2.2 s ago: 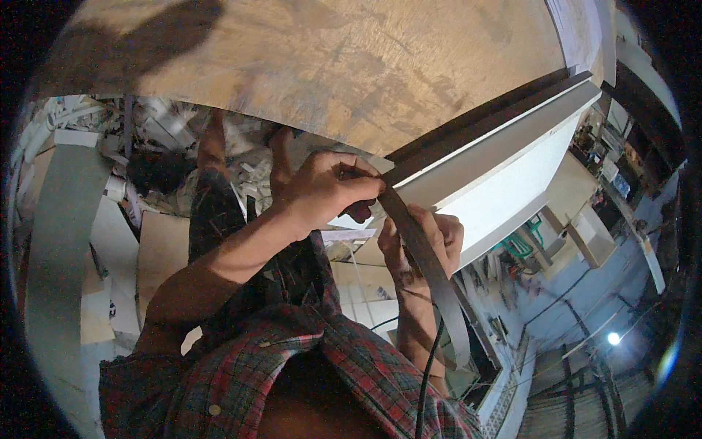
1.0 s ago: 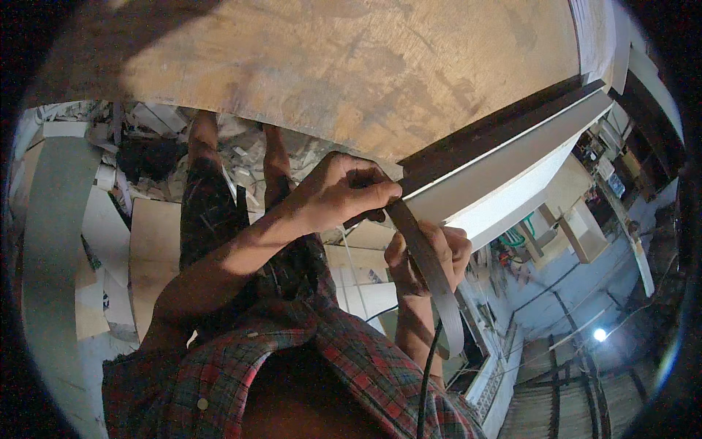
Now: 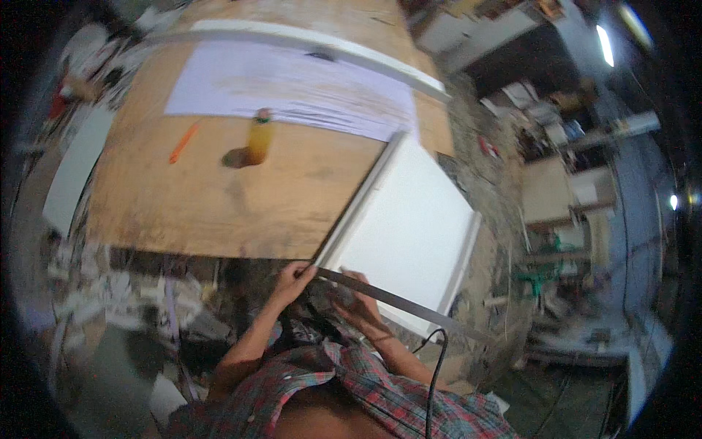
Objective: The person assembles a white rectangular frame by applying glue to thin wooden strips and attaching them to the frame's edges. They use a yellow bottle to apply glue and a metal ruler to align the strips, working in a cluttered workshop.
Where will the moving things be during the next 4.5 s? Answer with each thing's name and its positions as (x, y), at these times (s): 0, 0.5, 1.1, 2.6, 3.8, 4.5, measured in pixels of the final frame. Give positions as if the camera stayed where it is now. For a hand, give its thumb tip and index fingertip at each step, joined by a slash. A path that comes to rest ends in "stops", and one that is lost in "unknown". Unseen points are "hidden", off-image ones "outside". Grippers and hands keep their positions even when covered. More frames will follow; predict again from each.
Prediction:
long dark edging strip: (395, 301) (348, 290) (409, 297) (347, 302) (144, 285) (126, 94)
left hand: (313, 271)/(306, 265) (312, 286)/(318, 272) (312, 276)/(326, 270) (292, 297)/(301, 280) (71, 266)/(74, 256) (76, 162)/(79, 158)
right hand: (330, 297)/(337, 276) (342, 293)/(344, 279) (336, 277)/(346, 277) (362, 354)/(372, 336) (328, 353)/(334, 352) (239, 331)/(249, 331)

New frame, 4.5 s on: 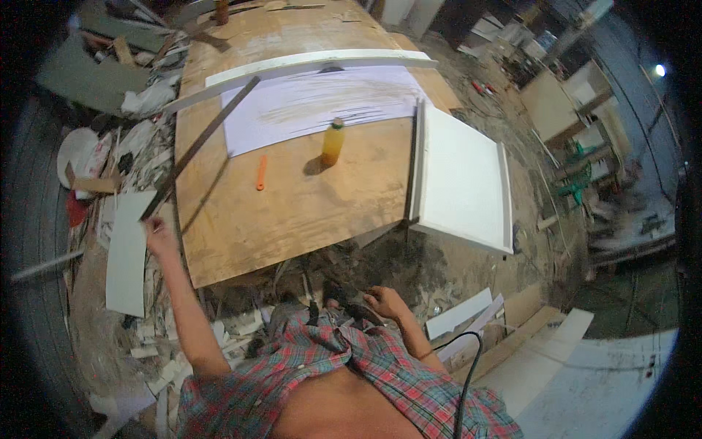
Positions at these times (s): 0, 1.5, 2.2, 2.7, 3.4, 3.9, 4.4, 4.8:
long dark edging strip: (202, 140) (262, 157) stops
brown glue can with white square cover: (222, 11) (222, 11) (222, 11) (222, 11) (222, 11) (222, 11) (231, 16) outside
left hand: (155, 220)/(156, 216) (176, 335)/(178, 332) (148, 315)/(153, 322) (127, 229)/(126, 232) (183, 75)/(185, 74) (213, 40)/(214, 39) (232, 10)/(238, 13) outside
right hand: (365, 298)/(371, 297) (280, 274)/(280, 276) (261, 280)/(264, 286) (264, 293)/(265, 303) (240, 284)/(248, 294) (163, 171)/(168, 175) (131, 197)/(134, 210) (136, 202)/(140, 212)

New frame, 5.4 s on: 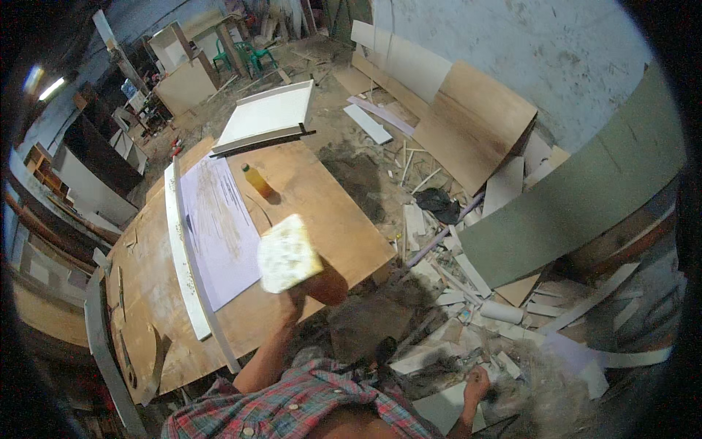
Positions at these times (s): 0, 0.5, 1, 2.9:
brown glue can with white square cover: (306, 269) (369, 244) (286, 219) (293, 262)
left hand: (313, 277)/(301, 262) (370, 245)/(361, 234) (305, 207)/(296, 209) (385, 256)/(370, 268)
right hand: (475, 370)/(478, 365) (464, 364)/(465, 363) (476, 304)/(476, 304) (451, 165)/(448, 166)

